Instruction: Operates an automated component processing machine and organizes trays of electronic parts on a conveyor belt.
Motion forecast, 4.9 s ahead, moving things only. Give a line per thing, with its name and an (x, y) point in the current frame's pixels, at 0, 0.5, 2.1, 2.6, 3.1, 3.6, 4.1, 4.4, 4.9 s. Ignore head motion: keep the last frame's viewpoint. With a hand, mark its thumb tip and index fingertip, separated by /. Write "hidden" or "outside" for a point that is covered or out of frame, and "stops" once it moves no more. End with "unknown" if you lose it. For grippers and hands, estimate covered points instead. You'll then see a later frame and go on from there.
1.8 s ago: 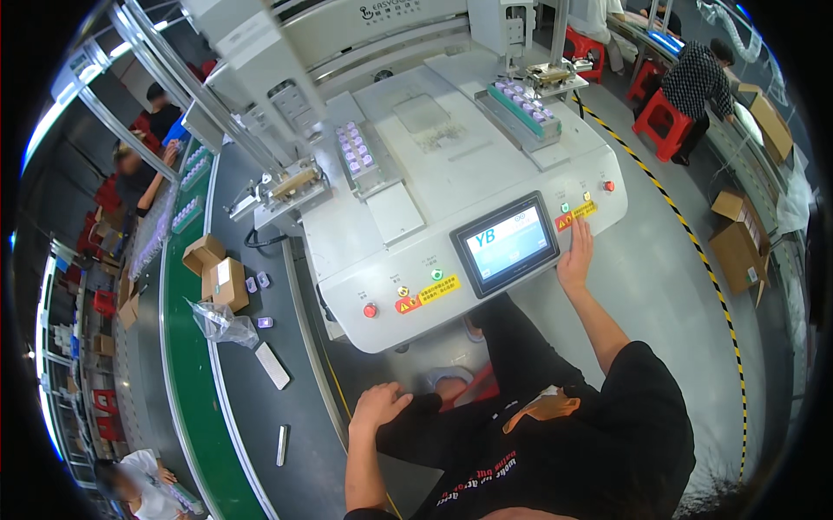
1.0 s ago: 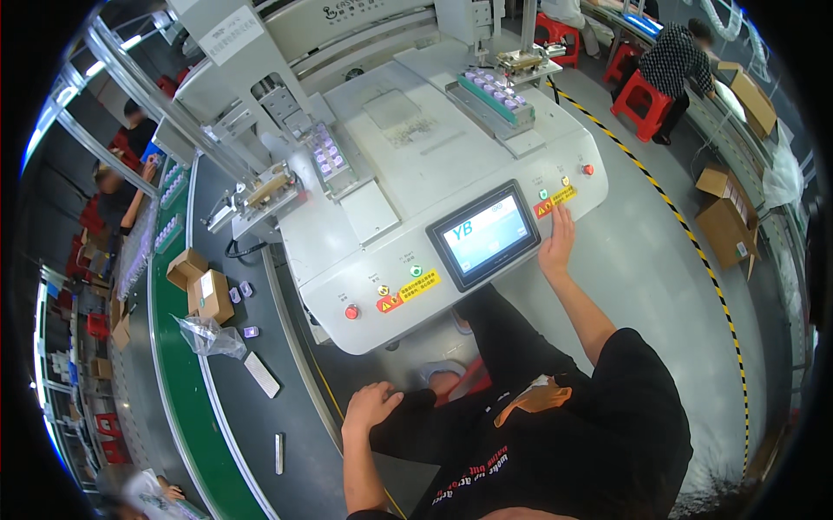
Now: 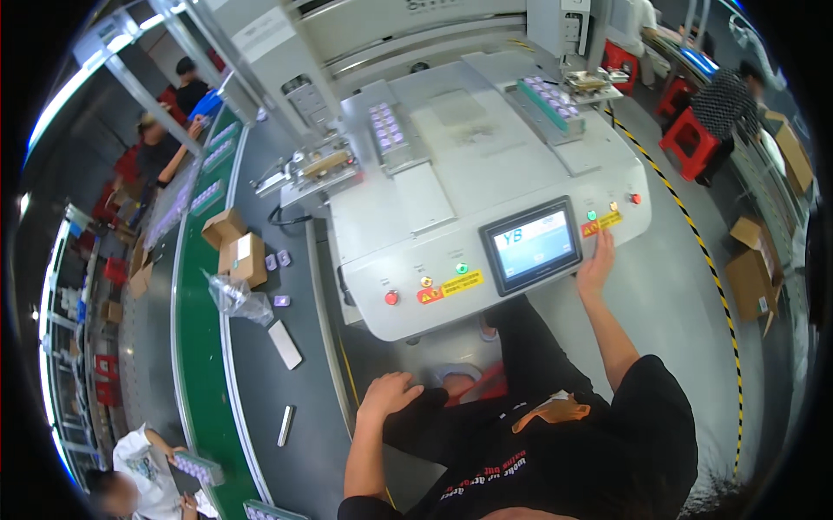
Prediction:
long silver magnet strip: (285, 425) (285, 425) (284, 413) (289, 398) (287, 421) (290, 411) (294, 401) (296, 394) (312, 428)
left hand: (419, 390)/(408, 388) (435, 388)/(423, 385) (320, 363)/(318, 361) (298, 356)/(295, 357) (303, 389)/(301, 386) (282, 392)/(298, 405) (292, 387)/(307, 399) (302, 384)/(316, 397) (289, 394)/(296, 381)
right hand: (593, 259)/(601, 231) (594, 273)/(603, 244) (298, 324)/(296, 321) (295, 325)/(291, 321) (298, 360)/(293, 356) (278, 378)/(289, 377) (270, 364)/(296, 374) (282, 356)/(303, 366) (275, 369)/(291, 372)

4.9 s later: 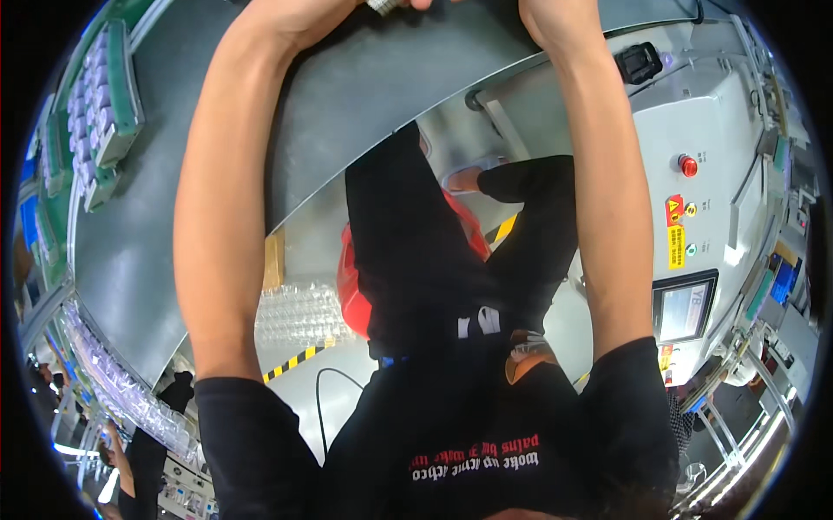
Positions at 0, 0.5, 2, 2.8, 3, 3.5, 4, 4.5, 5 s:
long silver magnet strip: (383, 5) (477, 10) outside outside outside outside outside outside outside
thin silver magnet strip: hidden hidden hidden outside outside (524, 30) (529, 30) (545, 21) (559, 14)
right hand: outside outside outside outside outside outside/(595, 31) outside/(580, 32) outside/(559, 44) outside/(564, 26)

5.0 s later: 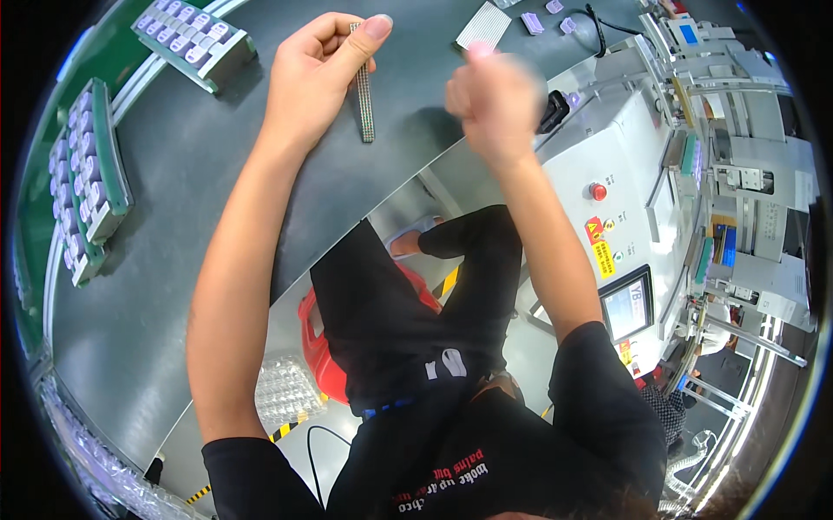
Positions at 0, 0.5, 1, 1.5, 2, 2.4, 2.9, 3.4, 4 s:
long silver magnet strip: (362, 88) (365, 96) (346, 126) (384, 114) (383, 113) (385, 120) (354, 132) (342, 139) (343, 134)
thin silver magnet strip: (462, 100) (478, 88) (498, 61) (473, 75) (454, 86) (446, 84) (434, 81) (465, 59) (458, 69)
left hand: (386, 28)/(376, 45) (405, 31)/(387, 51) (406, 38)/(391, 57) (438, 43)/(416, 50) (434, 42)/(414, 49) (450, 42)/(432, 47) (416, 46)/(401, 61) (401, 48)/(388, 68) (400, 46)/(387, 67)
right hand: (456, 52)/(477, 107) (517, 50)/(485, 85) (538, 29)/(498, 76) (515, 33)/(521, 72) (511, 22)/(520, 61) (514, 41)/(521, 72) (490, 39)/(488, 82) (504, 14)/(505, 59) (498, 25)/(486, 63)

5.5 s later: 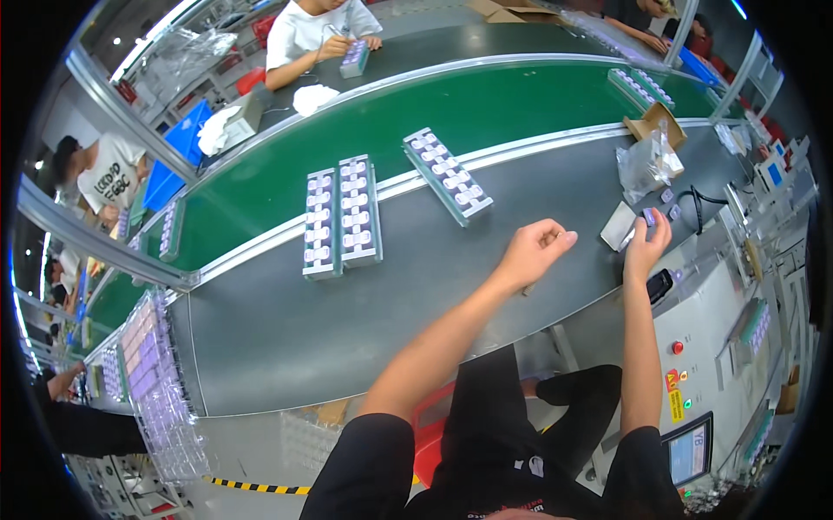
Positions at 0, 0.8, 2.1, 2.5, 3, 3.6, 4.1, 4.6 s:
gray-green tray of purple parts: (754, 328) (754, 328) (754, 328) (754, 328) (754, 328) (753, 338) (745, 339) (555, 327)
long silver magnet strip: (530, 286) (611, 225) (576, 238) (570, 220) (564, 229) (560, 221) (576, 229) (584, 232)
left hand: (574, 240)/(567, 247) (576, 216)/(572, 210) (582, 248)/(580, 241) (554, 218)/(554, 212) (525, 215)/(527, 210) (531, 221)/(528, 227) (560, 239)/(555, 245) (531, 343)/(551, 287)
right hand: (644, 222)/(654, 213) (612, 252)/(612, 239) (591, 262)/(592, 250) (580, 264)/(587, 247) (554, 358)/(568, 338) (751, 324)/(738, 344) (750, 337)/(742, 338) (564, 345)/(571, 311)

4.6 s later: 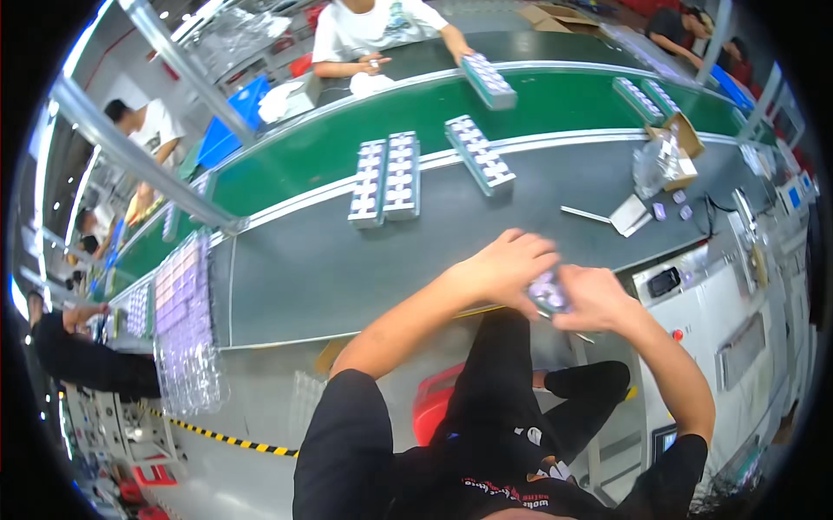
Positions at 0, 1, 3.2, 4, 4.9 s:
gray-green tray of purple parts: (547, 290) (309, 136) (349, 137) (349, 137) hidden
gray-green tray of purple parts: (402, 174) (402, 174) (445, 251) (749, 361) (747, 342)
left hand: (529, 313)/(551, 261) (315, 155)/(295, 165) (499, 363)/(492, 325) (506, 411)/(513, 401) (503, 397)/(510, 387)
right hand: (559, 318)/(570, 288) (524, 288)/(531, 264) (462, 288)/(472, 266) (742, 364)/(740, 379) (664, 407)/(685, 400)

